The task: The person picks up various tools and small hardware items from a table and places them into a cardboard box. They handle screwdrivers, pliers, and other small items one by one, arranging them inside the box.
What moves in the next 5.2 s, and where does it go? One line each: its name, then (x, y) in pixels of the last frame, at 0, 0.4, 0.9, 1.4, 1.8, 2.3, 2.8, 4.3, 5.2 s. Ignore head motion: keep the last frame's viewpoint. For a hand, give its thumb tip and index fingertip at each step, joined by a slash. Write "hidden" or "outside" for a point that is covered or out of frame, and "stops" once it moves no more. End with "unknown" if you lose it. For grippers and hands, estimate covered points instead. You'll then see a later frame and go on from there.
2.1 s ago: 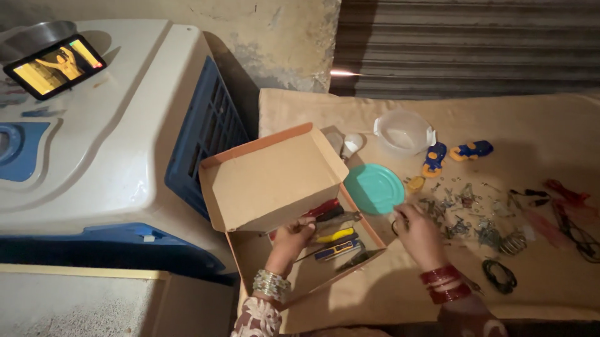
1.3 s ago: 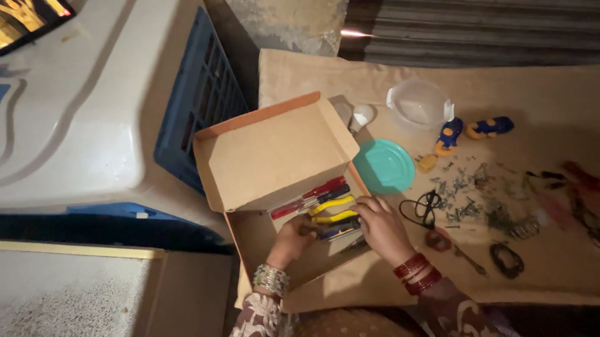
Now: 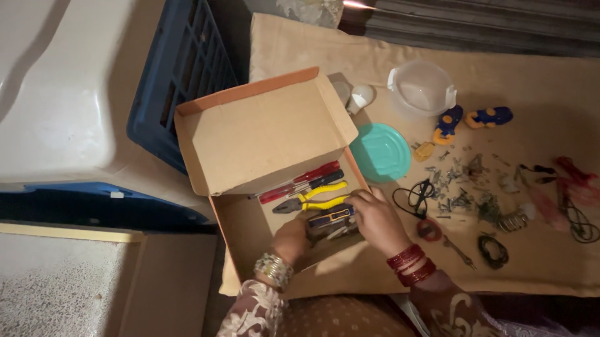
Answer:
small metal wrench-like tool: (458, 253) (458, 253) (458, 253) (458, 253) (458, 253) (458, 253) hidden (459, 251) (481, 230)
blue and yellow screwdriver: (328, 218) (330, 220) (331, 220) (332, 222) (343, 224) stops
left hand: (320, 238)/(314, 215) (310, 232)/(314, 218) (312, 229)/(315, 221) (308, 228)/(310, 230) (309, 227)/(310, 230) (386, 209)/(385, 201) (433, 212)/(431, 205) (448, 256)/(453, 250) (491, 253)/(486, 245)
right hand: (358, 212)/(348, 201) (359, 212)/(347, 198) (359, 215)/(348, 205) (358, 216)/(350, 207) (363, 218)/(354, 206) (399, 211)/(396, 199) (488, 222)/(484, 210) (525, 269)/(518, 258) (508, 236)/(502, 214)

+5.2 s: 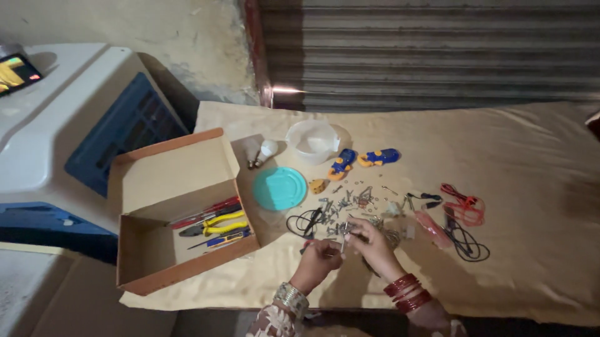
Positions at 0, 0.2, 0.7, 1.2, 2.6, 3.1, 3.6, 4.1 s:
small metal wrench-like tool: (344, 241) (347, 231) (352, 228) (349, 228) (230, 208) (215, 215) (227, 228) (226, 232)
left hand: (342, 257)/(341, 252) (342, 249)/(340, 244) (343, 249)/(340, 243) (341, 248)/(336, 245) (225, 217)/(231, 220) (215, 224)/(221, 223) (223, 236)/(226, 232) (217, 239)/(220, 235)
right hand: (349, 238)/(348, 221) (350, 229)/(349, 218) (357, 224)/(356, 217) (354, 224)/(350, 219) (235, 208)/(236, 201) (216, 228)/(220, 214) (223, 239)/(221, 221) (223, 241)/(223, 221)

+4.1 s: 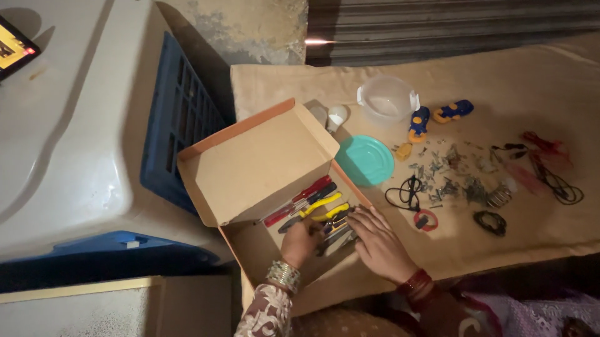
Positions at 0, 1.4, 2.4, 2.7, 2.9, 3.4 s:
left hand: (321, 234)/(319, 228) (318, 244)/(317, 234) (322, 237)/(325, 240) (324, 240)/(322, 237) (321, 237)/(322, 238) (327, 239)/(328, 241)

